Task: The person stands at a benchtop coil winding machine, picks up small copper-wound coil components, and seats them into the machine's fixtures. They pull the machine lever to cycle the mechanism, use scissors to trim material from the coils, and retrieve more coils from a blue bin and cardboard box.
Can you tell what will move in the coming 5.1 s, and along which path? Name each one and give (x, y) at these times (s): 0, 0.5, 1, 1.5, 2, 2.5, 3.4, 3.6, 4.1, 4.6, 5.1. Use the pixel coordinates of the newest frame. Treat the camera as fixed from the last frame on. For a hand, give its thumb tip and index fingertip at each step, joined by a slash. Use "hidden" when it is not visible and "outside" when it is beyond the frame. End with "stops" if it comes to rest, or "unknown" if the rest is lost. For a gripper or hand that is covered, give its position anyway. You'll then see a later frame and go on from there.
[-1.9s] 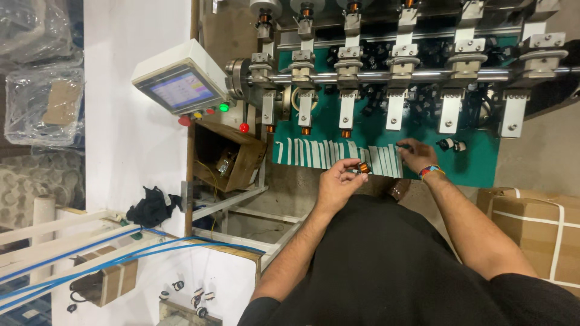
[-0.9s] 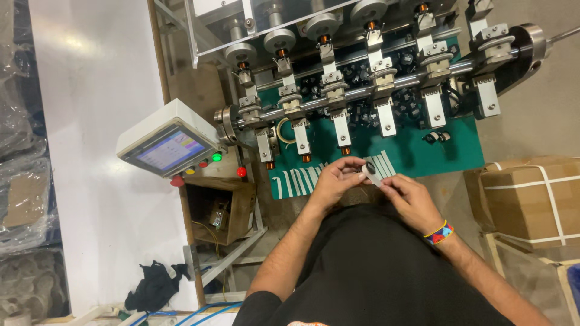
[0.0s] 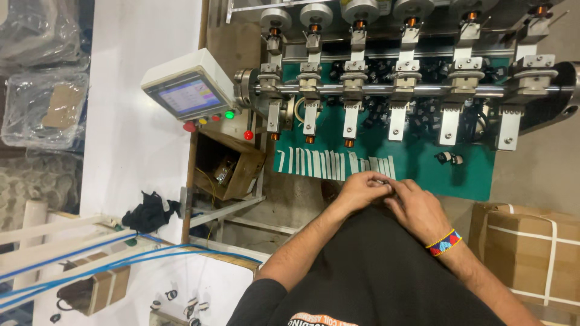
copper-wound coil: (385, 186) (435, 171) stops
copper-wound coil: (349, 142) (353, 143) (355, 143) (358, 184) (384, 191) (380, 162) (348, 160) (356, 162) (349, 173) (370, 167) (358, 163)
white tape strip: (391, 167) (391, 167) (391, 167) (391, 167) (391, 167) (391, 167) (391, 167) (391, 167) (391, 167) (372, 190) (370, 172)
left hand: (389, 189)/(389, 179) (359, 130)/(352, 116) (360, 162)/(364, 162) (345, 188)/(358, 173) (378, 198)/(389, 180) (372, 166)/(376, 156) (352, 171)/(352, 155) (354, 170)/(356, 156) (349, 181)/(349, 167) (372, 179)/(370, 153) (363, 171)/(365, 155)
right hand: (392, 198)/(390, 184) (426, 178)/(437, 172) (367, 150)/(361, 148) (371, 175)/(366, 196) (395, 179)/(379, 200) (403, 191)/(395, 199) (357, 180)/(358, 189) (351, 186)/(349, 192) (393, 160)/(394, 155) (381, 182)/(380, 174) (378, 190)/(373, 194)

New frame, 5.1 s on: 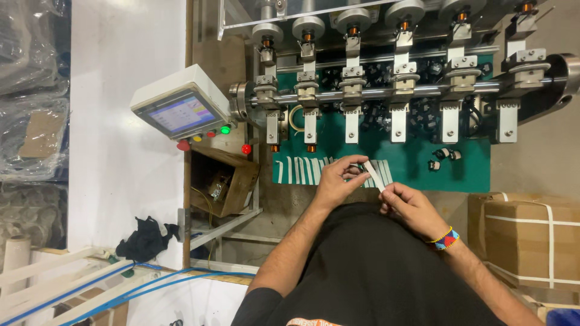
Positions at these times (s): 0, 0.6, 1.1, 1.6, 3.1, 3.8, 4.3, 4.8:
copper-wound coil: (362, 168) (361, 173) (377, 181) (392, 188) (432, 164) stops
copper-wound coil: (311, 149) (311, 149) (311, 149) (311, 149) (338, 181) (376, 170) (349, 166) (340, 172)
white tape strip: (387, 171) (387, 171) (387, 171) (387, 171) (387, 171) (387, 171) (387, 171) (373, 173)
left hand: (367, 176)/(367, 159) (356, 184)/(364, 162) (372, 194)/(378, 159) (382, 181)/(373, 175) (339, 192)/(346, 173) (374, 183)/(374, 166) (349, 176)/(344, 161) (345, 182)/(342, 166)
right hand: (383, 193)/(378, 197) (376, 170)/(377, 160) (385, 178)/(384, 172) (399, 195)/(400, 184) (356, 169)/(356, 192) (387, 177)/(387, 184) (380, 180)/(381, 169) (375, 177)/(376, 175)

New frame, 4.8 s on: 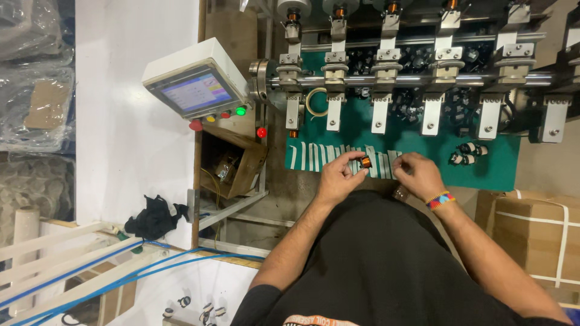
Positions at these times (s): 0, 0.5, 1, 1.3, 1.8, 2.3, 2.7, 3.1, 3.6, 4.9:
copper-wound coil: (364, 163) (377, 160) (399, 170) (407, 179) (416, 177) (434, 170) (442, 161) stops
copper-wound coil: (294, 134) (294, 134) (294, 134) (294, 134) (294, 134) (294, 134) (294, 134) (293, 133) (304, 174) (399, 158)
white tape strip: (393, 164) (385, 174) hidden hidden hidden hidden hidden hidden hidden hidden
left hand: (365, 172)/(362, 155) (379, 170)/(387, 150) (383, 169)/(391, 165) (389, 176)/(399, 163) (404, 186)/(397, 153) (317, 136)/(305, 127) (282, 128)/(285, 124) (307, 150)/(313, 151) (317, 181)/(321, 162) (389, 167)/(385, 150)
right hand: (395, 168)/(395, 166) (389, 183)/(389, 173) (408, 172)/(410, 168) (412, 168)/(414, 156) (418, 178)/(413, 167) (429, 170)/(433, 163) (379, 167)/(379, 159) (307, 132)/(302, 137) (335, 161)/(339, 182) (399, 170)/(399, 177)

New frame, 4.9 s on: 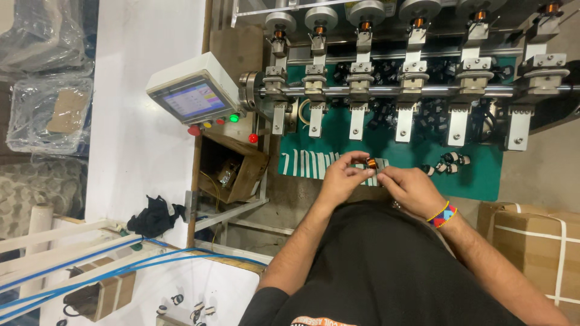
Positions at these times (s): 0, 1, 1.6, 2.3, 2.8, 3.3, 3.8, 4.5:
copper-wound coil: (372, 163) (330, 170) (352, 163) (397, 185) (430, 199) (423, 193) (449, 176) hidden
left hand: (372, 174)/(369, 158) (343, 181)/(343, 164) (363, 174)/(366, 158) (377, 179)/(388, 176) (411, 207)/(412, 168) (410, 191)/(410, 184) (389, 155)/(386, 124) (381, 141)/(387, 122)
right hand: (381, 177)/(382, 183) (373, 180)/(372, 175) (371, 196)/(367, 197) (404, 181)/(404, 177) (423, 189)/(418, 185) (420, 205)/(418, 185) (437, 181)/(449, 183) (424, 258)/(430, 254)

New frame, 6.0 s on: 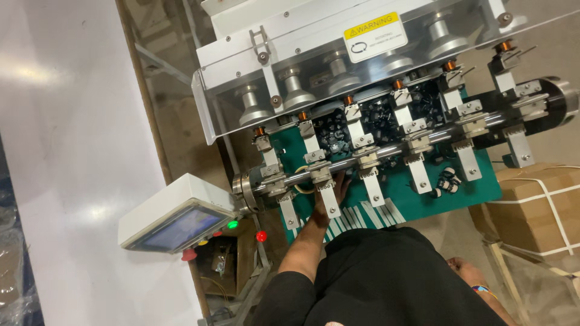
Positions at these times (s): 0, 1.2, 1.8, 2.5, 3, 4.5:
roll of masking tape: (306, 180) (329, 195) (349, 220) (309, 185) stops
handful of black bobbins: hidden hidden (320, 214) (320, 237) (343, 225) (428, 214)
left hand: (349, 184)/(340, 167) (307, 167)/(311, 167) (311, 190)/(326, 187) (314, 221)/(328, 218) (345, 211)/(349, 203) (435, 203)/(423, 192)
right hand: (442, 260)/(442, 258) (437, 251)/(436, 248) (351, 210)/(353, 208) (366, 188)/(366, 179) (366, 181)/(365, 168) (461, 179)/(445, 177)

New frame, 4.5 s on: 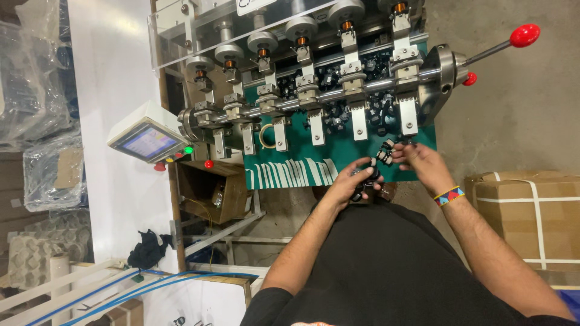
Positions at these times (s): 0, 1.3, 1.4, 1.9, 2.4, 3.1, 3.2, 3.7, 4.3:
handful of black bobbins: (365, 180) (337, 180) (336, 180) (321, 192) (315, 181) (298, 189) (299, 193) (293, 190) (277, 191)
black plastic bobbin: hidden hidden (327, 169) (325, 149) stops
black plastic bobbin: hidden hidden hidden hidden (320, 170) (313, 172) (317, 166) (322, 152) (324, 152)
left hand: (369, 169)/(370, 161) (335, 161)/(346, 159) (335, 161)/(346, 157) (322, 175)/(332, 176) (315, 164)/(318, 170) (302, 167)/(304, 182) (304, 169)/(308, 182) (295, 179)/(299, 173) (278, 167)/(289, 166)
right hand: (404, 152)/(395, 150) (371, 152)/(365, 153) (357, 168)/(353, 162) (351, 152)/(350, 149) (347, 155)/(342, 155) (313, 177)/(315, 167) (317, 171)/(318, 165) (327, 150)/(319, 154) (290, 179)/(291, 174)

